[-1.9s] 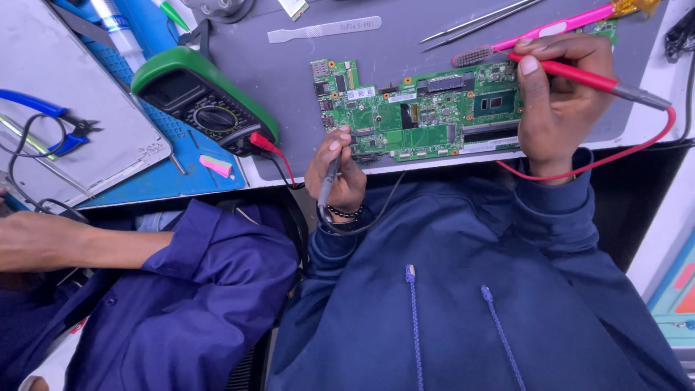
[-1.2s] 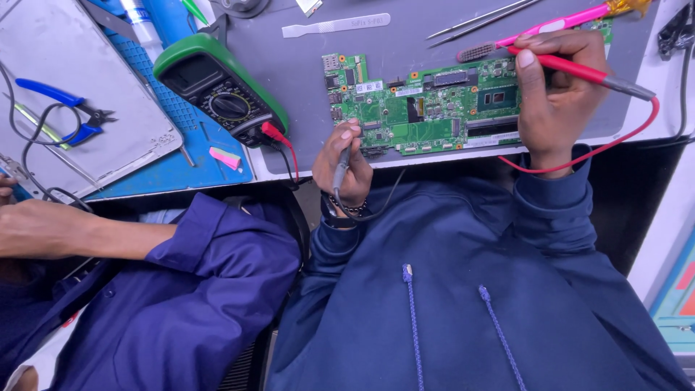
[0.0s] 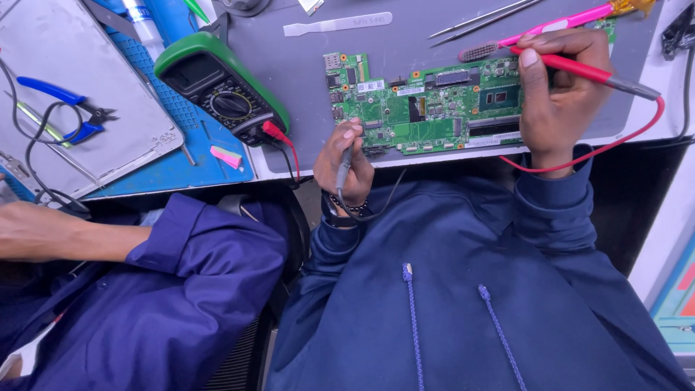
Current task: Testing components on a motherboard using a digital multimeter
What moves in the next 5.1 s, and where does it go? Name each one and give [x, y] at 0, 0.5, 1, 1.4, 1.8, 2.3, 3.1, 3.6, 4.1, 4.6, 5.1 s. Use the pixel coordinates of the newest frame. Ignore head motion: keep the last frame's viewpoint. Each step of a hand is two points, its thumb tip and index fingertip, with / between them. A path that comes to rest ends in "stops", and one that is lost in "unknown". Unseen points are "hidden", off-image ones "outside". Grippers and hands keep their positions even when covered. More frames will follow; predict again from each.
red multimeter probe: [585, 72] [587, 72] [583, 72] [583, 74] [583, 72] [587, 69] [615, 61] [627, 61] [640, 66] [605, 88] [598, 92]
right hand: [532, 46]/[542, 47] [535, 44]/[544, 46] [531, 45]/[542, 49] [532, 45]/[541, 49] [530, 45]/[538, 47] [532, 43]/[543, 47] [576, 45]/[573, 48] [615, 46]/[601, 46] [646, 71]/[605, 47] [539, 68]/[562, 65] [533, 75]/[546, 74]

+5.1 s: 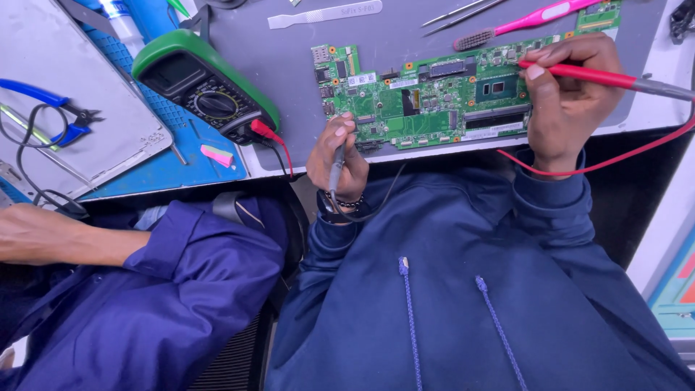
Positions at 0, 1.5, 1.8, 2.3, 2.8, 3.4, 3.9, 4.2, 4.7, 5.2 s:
right hand: [535, 62]/[549, 60] [534, 57]/[550, 58] [535, 58]/[548, 58] [541, 54]/[551, 56] [545, 51]/[553, 59] [542, 52]/[550, 59] [542, 57]/[554, 58] stops

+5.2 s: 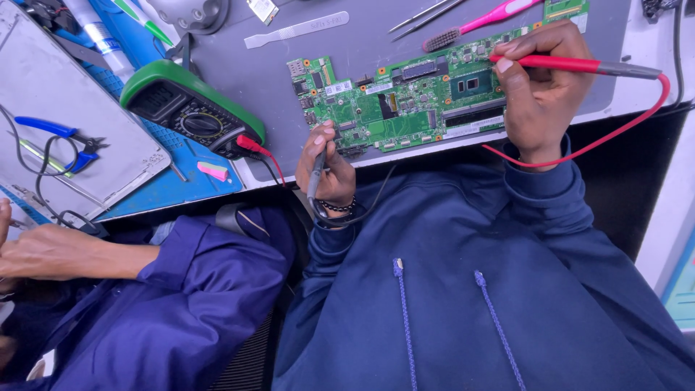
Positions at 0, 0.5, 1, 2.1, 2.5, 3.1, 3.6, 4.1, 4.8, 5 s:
right hand: [504, 54]/[514, 53] [504, 52]/[515, 54] [513, 48]/[527, 47] [504, 52]/[513, 56] stops

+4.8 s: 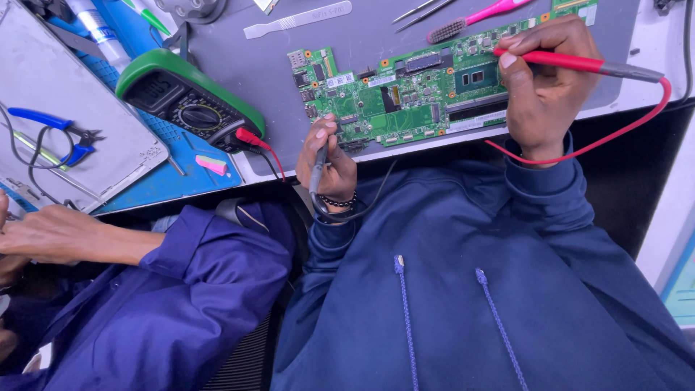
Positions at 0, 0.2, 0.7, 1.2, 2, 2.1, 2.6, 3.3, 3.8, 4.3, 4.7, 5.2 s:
red multimeter probe: [579, 63] [578, 63] [601, 48] [592, 39] [592, 38] [591, 37] [601, 38] [598, 38] [600, 40] stops
right hand: [510, 45]/[518, 50] [509, 46]/[519, 49] [529, 39]/[548, 36] [520, 27]/[538, 27] [519, 27]/[533, 28] [520, 26]/[534, 27] [533, 24]/[547, 25] [528, 27]/[542, 28] stops

